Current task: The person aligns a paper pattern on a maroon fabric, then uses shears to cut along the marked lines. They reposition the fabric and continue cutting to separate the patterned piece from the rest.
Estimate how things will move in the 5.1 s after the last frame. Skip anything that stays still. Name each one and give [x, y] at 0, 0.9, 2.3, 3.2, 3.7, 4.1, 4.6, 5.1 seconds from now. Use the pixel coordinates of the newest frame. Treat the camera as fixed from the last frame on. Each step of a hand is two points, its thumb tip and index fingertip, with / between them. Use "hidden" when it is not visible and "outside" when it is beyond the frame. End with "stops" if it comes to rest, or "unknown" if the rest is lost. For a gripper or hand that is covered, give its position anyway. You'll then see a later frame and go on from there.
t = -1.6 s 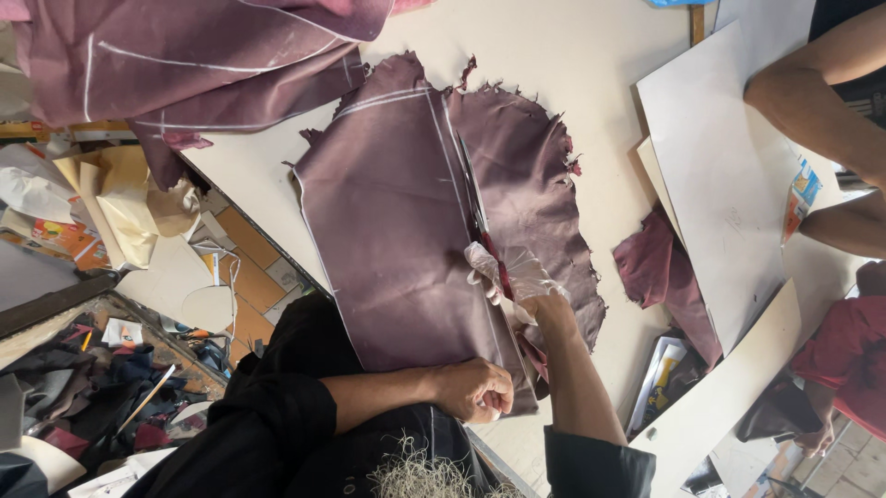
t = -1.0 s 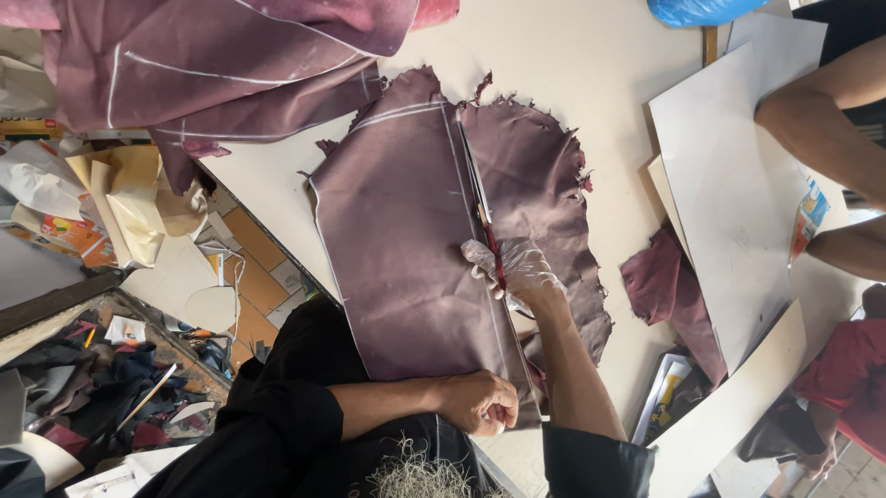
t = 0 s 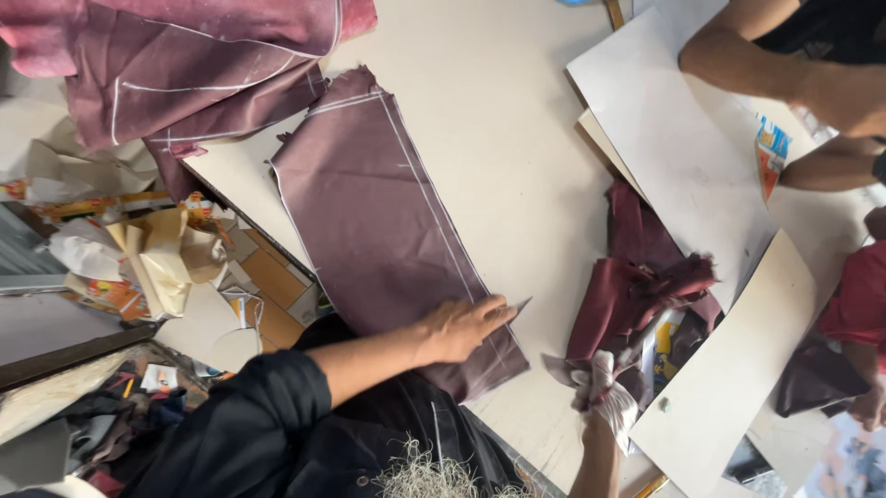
red-handled shears: [609, 376] [456, 397] [392, 258] [439, 209] [605, 414] [591, 425] stops
long narrow maroon fabric panel: [388, 235] [563, 271] [528, 216] [561, 222] [561, 222] [553, 232] [410, 243] [435, 235]
left hand: [467, 345]/[491, 330] [368, 227]/[386, 222] [373, 244]/[378, 245] [355, 256]/[362, 248] [377, 185]/[350, 179] [415, 195]/[397, 185] [282, 151]/[274, 117] [352, 80]/[364, 53]
right hand: [601, 356]/[577, 377] [436, 423]/[436, 449] [377, 272]/[361, 293] [401, 241]/[400, 270] [555, 406]/[540, 430] [592, 335]/[620, 347] [511, 336]/[503, 351] [553, 313]/[563, 303]

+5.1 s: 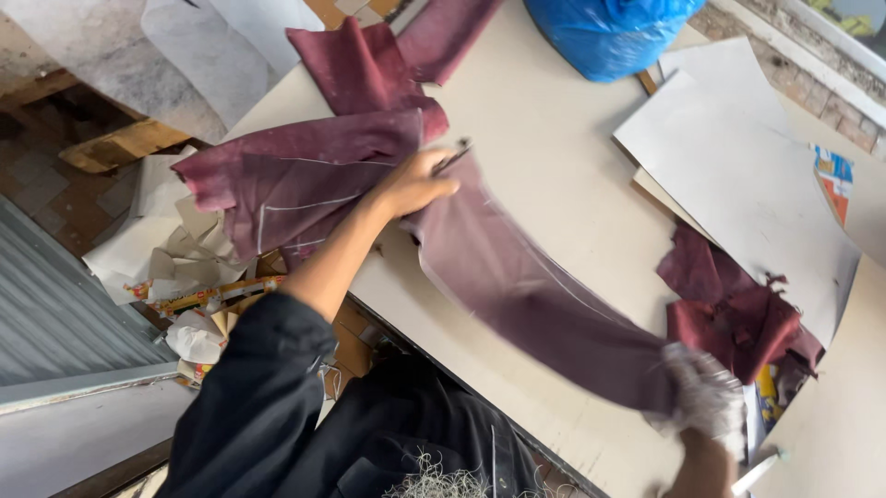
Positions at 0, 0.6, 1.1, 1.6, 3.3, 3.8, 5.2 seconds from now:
long narrow maroon fabric panel: [533, 297] [594, 184] stops
wide maroon fabric panel with curved chalk lines: [305, 180] [324, 189] [367, 227] [535, 277] [478, 295] [482, 272] [487, 280]
left hand: [453, 187]/[458, 163] [403, 193]/[406, 177] [289, 82]/[310, 75] [484, 90]/[484, 66] unknown
right hand: [663, 361]/[672, 349] [474, 262]/[522, 208] [449, 280]/[456, 274] [765, 269]/[781, 268] [614, 413]/[632, 426] [610, 382]/[624, 398] [590, 403]/[616, 400]

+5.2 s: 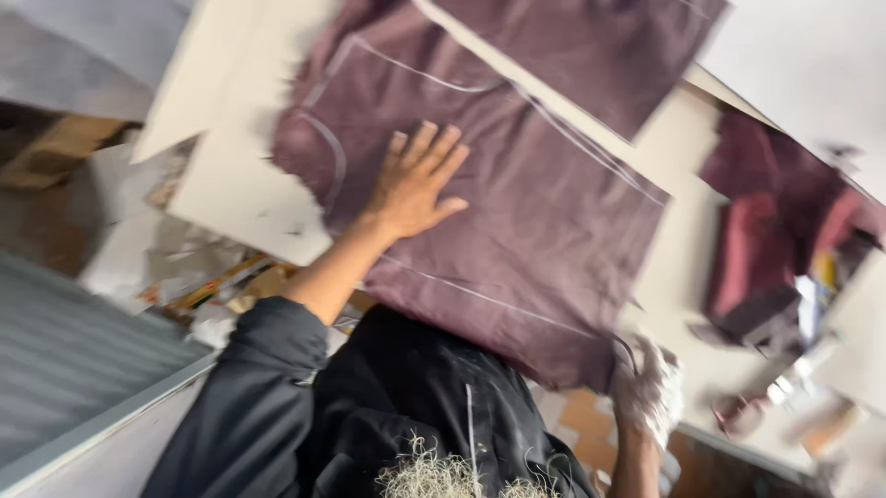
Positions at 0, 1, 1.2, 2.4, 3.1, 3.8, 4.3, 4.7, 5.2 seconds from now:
red-handled shears: [771, 393] [785, 455] [766, 482] [603, 325] [614, 386] [582, 373] [544, 362] [519, 363] [476, 355]
wide maroon fabric panel with curved chalk lines: [485, 214] [517, 268] [516, 280] [503, 320] [516, 324] [507, 316] [499, 312] [484, 307] [465, 288]
long dark maroon fabric offcut: hidden hidden hidden hidden [477, 325] [472, 323] [472, 321] [464, 315] [450, 304]
left hand: [446, 187]/[442, 132] [576, 380]/[577, 365] [597, 396]/[585, 381] [564, 405]/[560, 393] [562, 414]/[562, 397] [558, 411]/[561, 394] stops
right hand: [616, 345]/[642, 336] [725, 466]/[726, 472] [711, 490]/[710, 493] [630, 316]/[626, 281] [633, 380]/[644, 386] [589, 369]/[596, 373] [554, 354]/[568, 358] [518, 351]/[541, 350] [475, 343]/[507, 346]

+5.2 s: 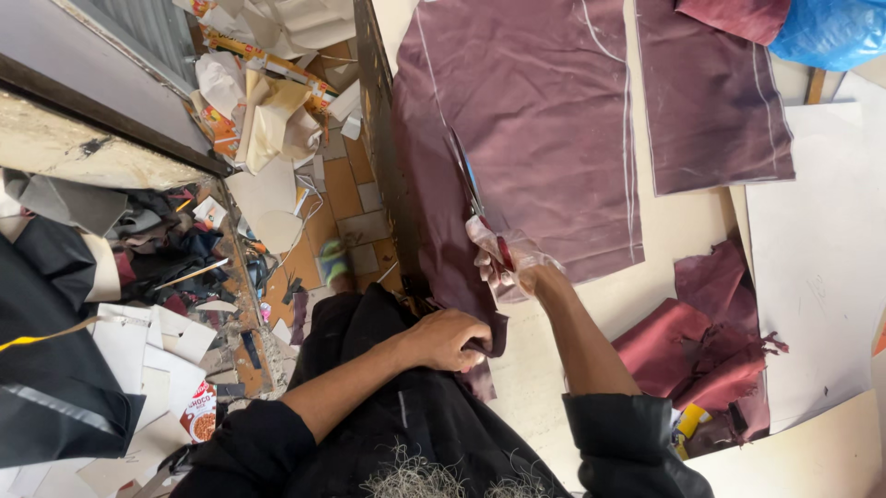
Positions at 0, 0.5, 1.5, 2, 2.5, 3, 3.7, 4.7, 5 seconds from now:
red-handled shears: [480, 214] [471, 201] [456, 173] [458, 172] [635, 447] [633, 491] [537, 430] [563, 471] [535, 497]
wide maroon fabric panel with curved chalk lines: [533, 138] [523, 111] [525, 129] [534, 131] [548, 130] [548, 130] [550, 172] [565, 195] [552, 195]
long dark maroon fabric offcut: [443, 235] [451, 251] [454, 279] [450, 278] [462, 286] [651, 390] [665, 434] stops
left hand: [477, 359]/[484, 348] [487, 370]/[504, 373] [499, 402]/[515, 412] [493, 410]/[505, 416] [505, 327]/[514, 329] [623, 344]/[658, 322] [468, 320]/[470, 313] [554, 385]/[569, 365] [493, 378]/[499, 369]
right hand: [471, 229]/[486, 262] [468, 227]/[472, 242] [447, 195]/[459, 221] [459, 218]/[476, 219] [568, 381]/[565, 388] [555, 418]/[550, 429] [512, 449]/[508, 463] [529, 487]/outside outside

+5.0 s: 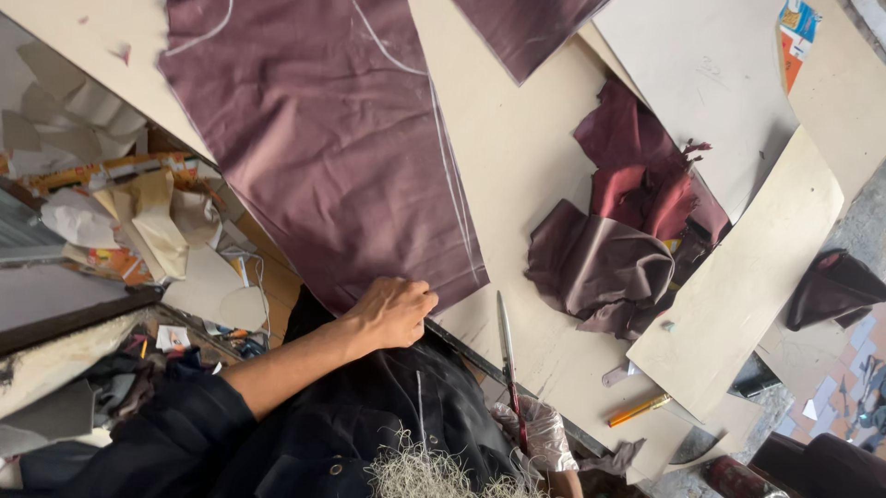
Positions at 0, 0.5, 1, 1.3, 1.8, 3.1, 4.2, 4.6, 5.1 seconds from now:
red-handled shears: [509, 376] [504, 330] [495, 322] [484, 295] [478, 272] [445, 171] [521, 304] [484, 285] [474, 264]
wide maroon fabric panel with curved chalk lines: [332, 145] [339, 154] [326, 155] [317, 146] [307, 127] [282, 92] [318, 114] [322, 132] [326, 137]
left hand: [421, 315]/[423, 303] [437, 299]/[439, 294] [439, 300]/[439, 296] [436, 305]/[440, 296] [439, 308]/[439, 301] [435, 316]/[436, 309] [433, 171]/[427, 165] [398, 262]/[395, 260] [402, 312]/[405, 296]
right hand: [496, 408]/[502, 417] [507, 365]/[508, 375] [489, 346]/[494, 365] [474, 318]/[485, 340] [460, 286]/[473, 310] [428, 186]/[458, 229] [505, 318]/[505, 334] [493, 311]/[499, 323] [481, 287]/[486, 302]

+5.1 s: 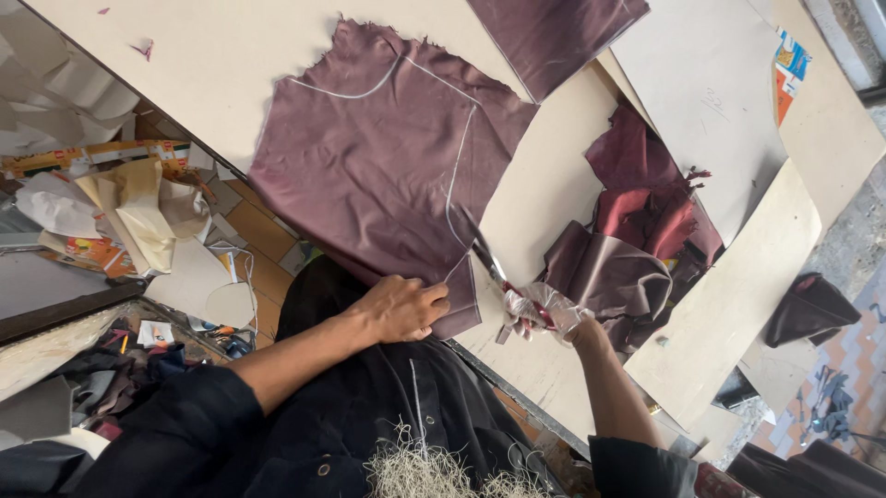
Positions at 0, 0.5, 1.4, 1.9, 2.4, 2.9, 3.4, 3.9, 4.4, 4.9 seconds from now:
red-handled shears: [500, 279] [491, 272] [481, 284] [460, 307] [453, 280] [464, 240] [471, 211] [468, 195] [480, 180] [510, 238]
wide maroon fabric panel with curved chalk lines: [388, 166] [368, 152] [375, 155] [374, 160] [379, 165] [387, 175] [391, 169] [390, 171] [391, 203] [299, 131]
small curved maroon fabric offcut: hidden hidden hidden hidden [503, 150] [503, 150] [503, 150] [503, 150] [503, 150] [540, 217]
left hand: [429, 326]/[433, 310] [373, 336]/[355, 325] [440, 288]/[418, 257] [425, 277]/[419, 268] [434, 281]/[428, 273] [426, 272]/[425, 266] [428, 271]/[429, 265] [410, 281]/[415, 273] [311, 274]/[300, 248] [205, 94]/[177, 96]
right hand: [508, 303]/[510, 317] [502, 303]/[508, 316] [474, 314]/[500, 329] [452, 330]/[460, 358] [437, 299]/[433, 329] [449, 255]/[444, 286] [454, 221]/[451, 262] [461, 197]/[450, 243] [475, 199]/[468, 216] [498, 246]/[478, 279]

